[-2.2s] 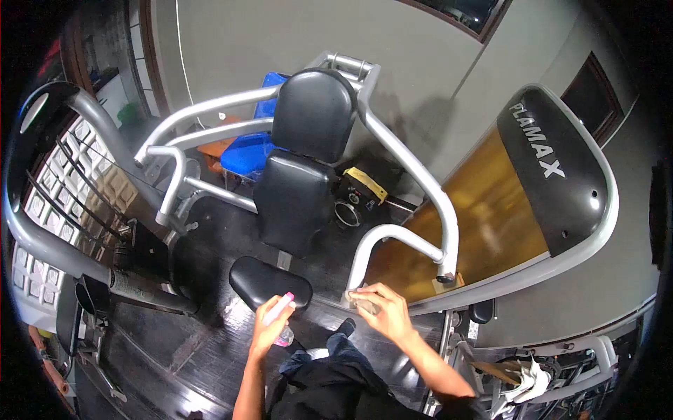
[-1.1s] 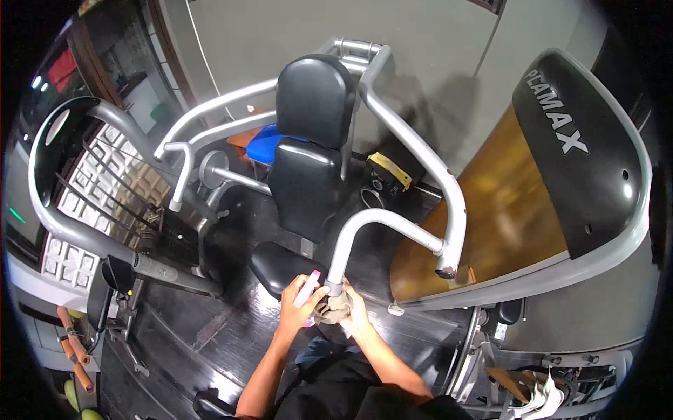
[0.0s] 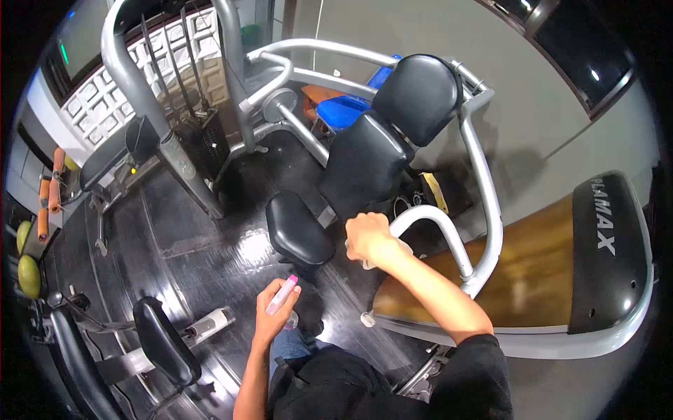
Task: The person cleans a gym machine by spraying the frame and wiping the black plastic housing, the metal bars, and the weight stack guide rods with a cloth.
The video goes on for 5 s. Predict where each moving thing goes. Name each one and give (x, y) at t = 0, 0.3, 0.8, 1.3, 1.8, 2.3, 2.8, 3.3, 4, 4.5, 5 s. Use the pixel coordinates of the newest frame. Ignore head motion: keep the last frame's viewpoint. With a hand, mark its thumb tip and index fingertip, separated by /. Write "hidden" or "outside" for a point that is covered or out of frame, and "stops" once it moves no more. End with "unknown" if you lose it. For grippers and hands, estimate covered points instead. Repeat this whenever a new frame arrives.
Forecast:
clear spray bottle with pink nozzle: (285, 303) (282, 303) (291, 301) (290, 307) (288, 315) (283, 307) (199, 276) (129, 243) (171, 179) (178, 180) (162, 184)
beige cleaning cloth: (376, 255) (376, 249) (381, 288) (345, 286) (337, 278) (372, 308) (273, 277) (188, 230) (215, 176) (222, 172) (200, 185)
left hand: (298, 286)/(294, 292) (295, 287)/(291, 292) (306, 286)/(301, 292) (307, 293)/(300, 299) (304, 301)/(298, 306) (298, 295)/(294, 300) (210, 261)/(210, 265) (135, 228)/(134, 232) (177, 169)/(173, 173) (184, 167)/(179, 174) (170, 174)/(167, 182)
right hand: (356, 247)/(355, 235) (356, 250)/(358, 242) (375, 288)/(372, 274) (366, 272)/(351, 264) (355, 262)/(344, 256) (397, 292)/(382, 280) (298, 267)/(277, 254) (201, 213)/(192, 211) (223, 162)/(214, 164) (228, 160)/(220, 162) (198, 178)/(200, 179)

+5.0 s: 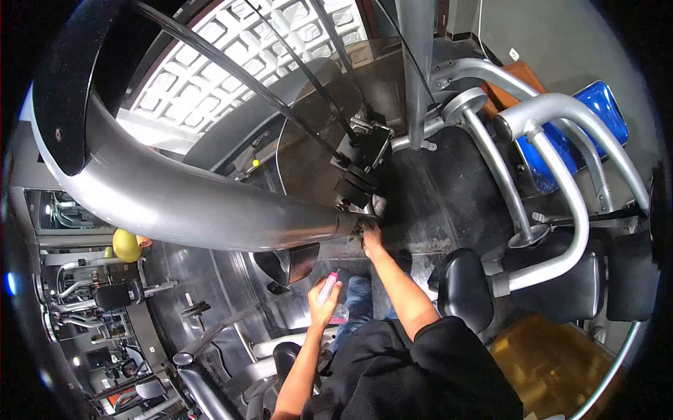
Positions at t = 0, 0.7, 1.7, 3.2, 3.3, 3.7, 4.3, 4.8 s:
clear spray bottle with pink nozzle: (329, 293) (324, 290) (320, 300) (294, 297) stops
beige cleaning cloth: (364, 228) (364, 228) (341, 249) (337, 255) (336, 258) (355, 227) (347, 213) (341, 247)
left hand: (340, 280)/(335, 285) (336, 276)/(333, 285) (332, 284)/(329, 291) (292, 291)/(298, 287) (292, 291)/(298, 287) (293, 288)/(299, 285) (287, 274)/(295, 266) (285, 275)/(287, 264)
right hand: (363, 220)/(363, 217) (359, 217)/(361, 211) (355, 230)/(359, 226) (341, 232)/(353, 224) (338, 236)/(348, 226) (348, 225)/(355, 213) (342, 214)/(341, 198) (335, 246)/(335, 228)

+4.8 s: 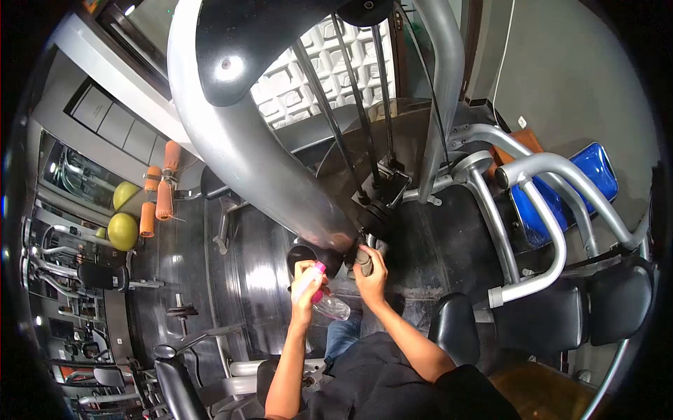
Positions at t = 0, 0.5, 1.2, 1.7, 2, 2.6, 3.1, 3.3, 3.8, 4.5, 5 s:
clear spray bottle with pink nozzle: (323, 295) (320, 296) (319, 296) (326, 290) (327, 291) (324, 292) (321, 293) (320, 292) (287, 290) (254, 276) (239, 273)
beige cleaning cloth: (364, 261) (355, 271) (359, 255) (360, 219) (361, 215) (357, 219) (355, 242) (331, 224) (330, 248) (306, 231) (342, 245)
left hand: (318, 272)/(318, 266) (315, 274)/(317, 266) (313, 277)/(318, 273) (320, 264)/(331, 264) (315, 261)/(329, 264) (304, 273)/(321, 271) (301, 272)/(319, 271) (302, 271)/(320, 272) (275, 259)/(293, 264) (255, 245)/(268, 256) (240, 250)/(254, 259)
right hand: (358, 260)/(362, 243) (347, 273)/(348, 257) (349, 256)/(350, 242) (357, 217)/(355, 205) (351, 202)/(343, 197) (352, 219)/(347, 205) (347, 246)/(347, 228) (323, 232)/(321, 211) (325, 252)/(317, 239) (307, 240)/(285, 225) (337, 243)/(339, 227)

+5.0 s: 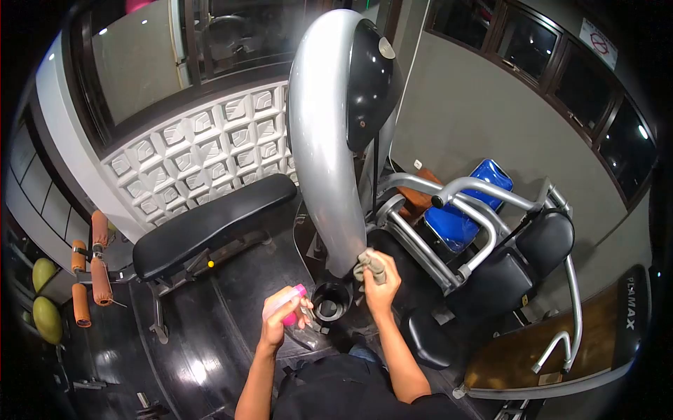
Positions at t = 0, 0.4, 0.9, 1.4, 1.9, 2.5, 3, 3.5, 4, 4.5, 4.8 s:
clear spray bottle with pink nozzle: (293, 319) (310, 306) (341, 275) (348, 272) (347, 276) (346, 275) (319, 268) (311, 270) (307, 269) (322, 256) (319, 248)
beige cleaning cloth: (370, 267) (372, 240) (364, 209) (362, 232) (364, 229) (369, 237) (359, 219) (347, 184) (368, 192) (368, 189) (344, 162)
left hand: (295, 294)/(303, 301) (313, 282)/(320, 287) (332, 257)/(339, 254) (335, 263)/(340, 256) (332, 265)/(336, 260) (333, 260)/(339, 258) (306, 249)/(315, 247) (309, 253)/(323, 253) (319, 254)/(326, 256) (320, 234)/(330, 237) (317, 228)/(325, 229)
right hand: (363, 268)/(367, 253) (368, 242)/(367, 227) (358, 207)/(351, 199) (351, 227)/(344, 222) (356, 229)/(353, 223) (361, 246)/(360, 230) (353, 231)/(348, 213) (339, 192)/(332, 162) (355, 197)/(357, 175) (356, 192)/(359, 171) (344, 166)/(333, 139)

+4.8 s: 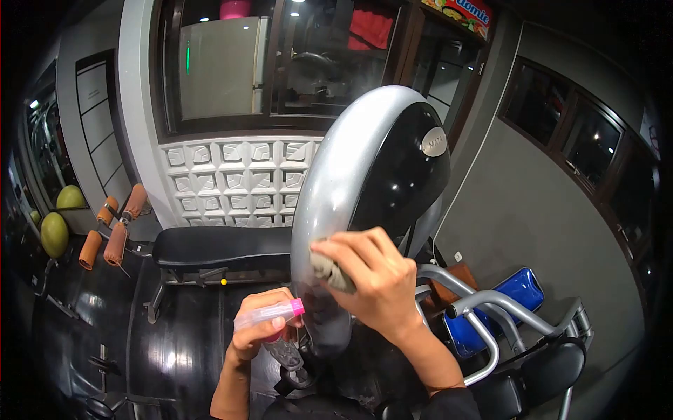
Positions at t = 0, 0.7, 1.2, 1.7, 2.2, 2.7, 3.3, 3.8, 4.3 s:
clear spray bottle with pink nozzle: (278, 336) (269, 320) (284, 303) (288, 299) (289, 296) (296, 295) (327, 261) (319, 264) (292, 271)
beige cleaning cloth: (330, 269) (373, 208) (390, 213) (393, 243) (391, 258) (394, 256) (408, 216) (368, 231) (348, 218)
left hand: (277, 321)/(297, 320) (281, 308)/(301, 306) (299, 266)/(325, 276) (299, 259)/(326, 272) (298, 256)/(325, 271) (309, 256)/(326, 263) (339, 197)/(335, 216) (299, 190)/(327, 216) (261, 209)/(300, 234)
right hand: (333, 271)/(323, 245) (369, 213)/(363, 190) (383, 216)/(375, 193) (388, 249)/(378, 228) (384, 263)/(379, 245) (390, 261)/(382, 245) (403, 220)/(403, 204) (374, 222)/(370, 213) (357, 206)/(355, 196)

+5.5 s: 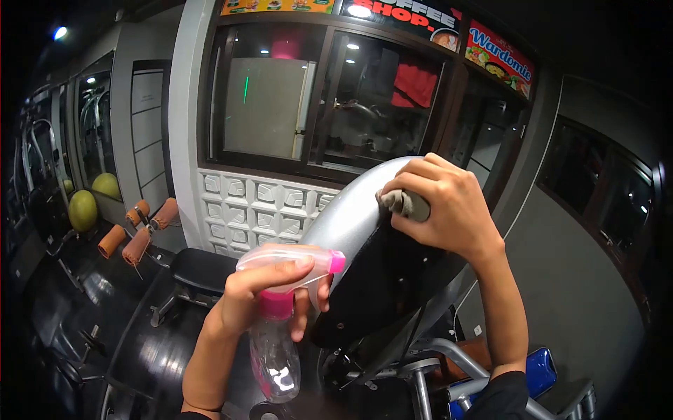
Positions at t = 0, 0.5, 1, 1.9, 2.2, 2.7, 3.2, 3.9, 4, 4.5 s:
clear spray bottle with pink nozzle: (276, 328) (297, 329) (304, 333) (372, 364) (386, 361) (415, 347) (417, 342) (356, 287) (349, 280) (317, 278)
beige cleaning cloth: (404, 204) (417, 235) (420, 260) (406, 320) (433, 288) (452, 279) (458, 249) (420, 264) (410, 274) (421, 243)
left hand: (298, 255)/(321, 287) (333, 258)/(346, 273) (336, 265)/(344, 271) (391, 310)/(375, 316) (406, 309)/(384, 317) (439, 294)/(418, 303) (436, 284)/(407, 293) (380, 193)/(372, 230) (376, 183)/(372, 220) (358, 195)/(358, 236)
right hand: (405, 210)/(396, 191) (410, 241)/(410, 223) (414, 263)/(417, 247) (406, 322)/(404, 312) (425, 293)/(434, 271) (440, 284)/(450, 265) (450, 252)/(455, 237) (412, 259)/(420, 244) (403, 267)/(407, 249) (411, 246)/(415, 223)

